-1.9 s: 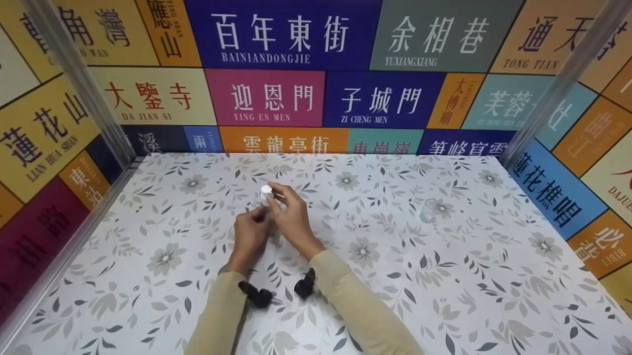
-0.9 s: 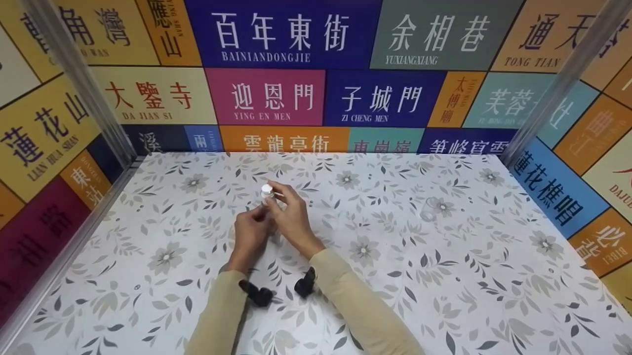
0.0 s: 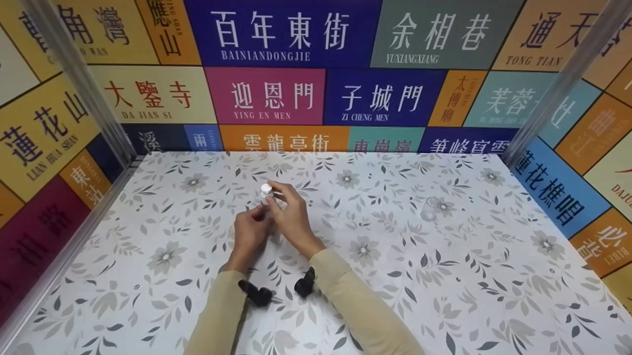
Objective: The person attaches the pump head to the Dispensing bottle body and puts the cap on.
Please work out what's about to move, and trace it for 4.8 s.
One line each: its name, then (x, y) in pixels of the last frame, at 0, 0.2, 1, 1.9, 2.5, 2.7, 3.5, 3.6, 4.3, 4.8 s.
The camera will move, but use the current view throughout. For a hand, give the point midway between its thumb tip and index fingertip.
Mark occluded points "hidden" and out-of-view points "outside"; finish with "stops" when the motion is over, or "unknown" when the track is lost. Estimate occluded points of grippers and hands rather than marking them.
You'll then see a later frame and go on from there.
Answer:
right hand: (273, 185) (274, 185) (273, 186) (272, 187) (272, 187) (273, 187) (277, 185) (281, 184) (316, 189) (353, 188)

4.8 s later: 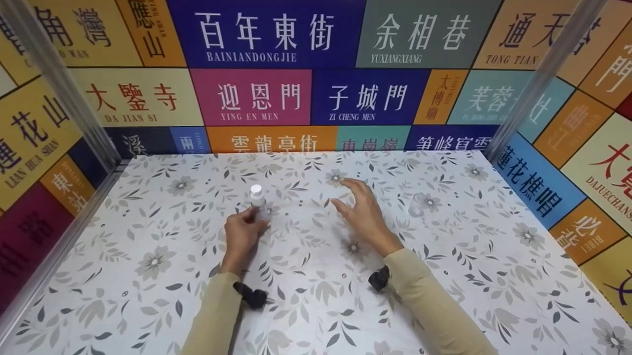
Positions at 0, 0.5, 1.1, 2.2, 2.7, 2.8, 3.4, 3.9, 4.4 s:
right hand: (342, 186) (361, 187) (387, 193) (423, 191) (425, 189) (425, 190) (425, 197) stops

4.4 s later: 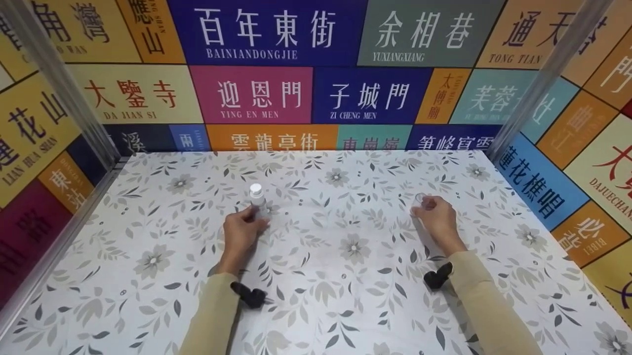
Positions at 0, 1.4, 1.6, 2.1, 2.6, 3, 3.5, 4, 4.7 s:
clear plastic cap: (418, 204) (414, 196) (413, 193) (409, 190) (402, 185) (398, 185) (388, 180) (374, 180) (355, 181)
right hand: (423, 200) (420, 193) (420, 190) (416, 187) (408, 182) (405, 182) (395, 178) (381, 176) (362, 177)

